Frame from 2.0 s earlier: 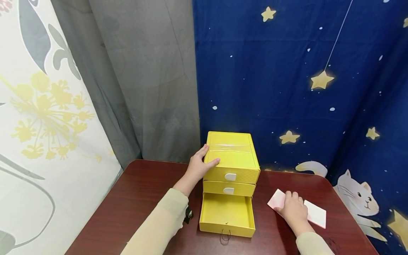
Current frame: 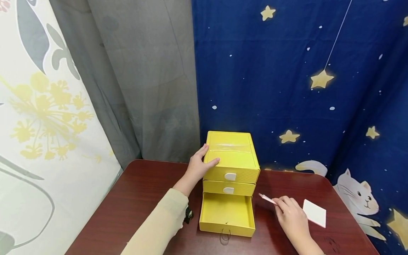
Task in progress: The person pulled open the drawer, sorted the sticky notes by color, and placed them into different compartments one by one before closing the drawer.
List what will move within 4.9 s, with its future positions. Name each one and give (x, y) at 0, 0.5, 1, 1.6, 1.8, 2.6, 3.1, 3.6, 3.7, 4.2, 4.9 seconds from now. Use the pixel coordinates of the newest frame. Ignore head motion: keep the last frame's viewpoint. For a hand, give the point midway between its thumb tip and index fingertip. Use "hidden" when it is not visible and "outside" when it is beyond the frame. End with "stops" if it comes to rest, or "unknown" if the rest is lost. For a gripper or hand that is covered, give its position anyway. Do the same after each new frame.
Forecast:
pink sticky note pad with white printed back: (269, 200) (266, 200) (264, 202) (261, 204) (255, 205) (240, 207) (237, 203) (236, 202) (236, 202) (236, 205) (237, 206)
right hand: (271, 204) (270, 205) (265, 208) (262, 211) (257, 212) (241, 211) (238, 206) (237, 205) (237, 205) (237, 208) (237, 210)

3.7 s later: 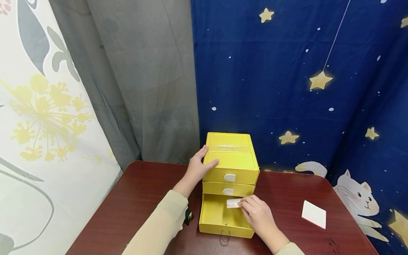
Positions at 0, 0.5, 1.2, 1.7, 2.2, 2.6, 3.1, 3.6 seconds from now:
right hand: (237, 206) (237, 209) (237, 211) (236, 212) (236, 212) (238, 211) (248, 209) (269, 205)

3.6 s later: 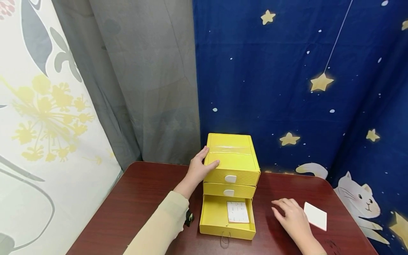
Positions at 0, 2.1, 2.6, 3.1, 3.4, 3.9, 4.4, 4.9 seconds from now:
pale pink sticky note pad: (316, 216) hidden hidden (314, 218) (314, 218) (313, 217) (313, 216) (307, 214)

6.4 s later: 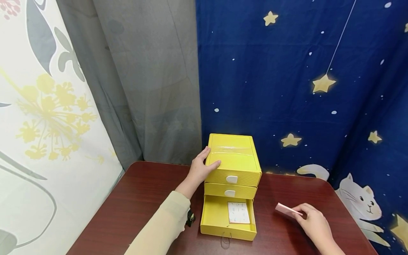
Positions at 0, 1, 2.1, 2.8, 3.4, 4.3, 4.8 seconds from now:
pale pink sticky note pad: (288, 211) (274, 208) (256, 210) (243, 212) (239, 214) (224, 212) (219, 212)
right hand: (291, 214) (276, 213) (260, 216) (246, 216) (241, 216) (225, 213) (220, 213)

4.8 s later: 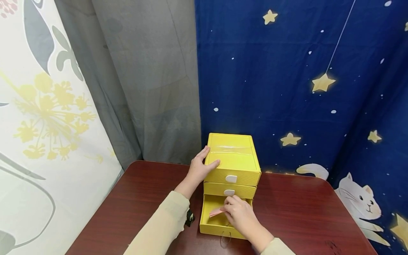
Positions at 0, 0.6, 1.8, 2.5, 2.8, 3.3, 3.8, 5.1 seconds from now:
yellow drawer with wire pull: (226, 219) (226, 219) (226, 219) (227, 219) (227, 216) (227, 213) (227, 211) (227, 210)
right hand: (220, 213) (219, 216) (217, 227) (221, 228) (221, 225) (222, 222) stops

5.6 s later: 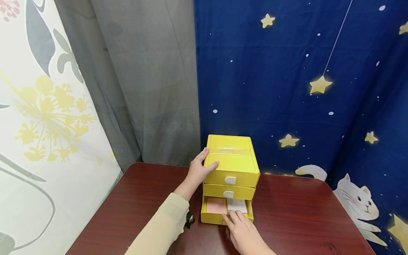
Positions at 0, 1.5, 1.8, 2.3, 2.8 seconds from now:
right hand: (223, 221) (222, 217) (222, 217) (222, 215) (223, 212)

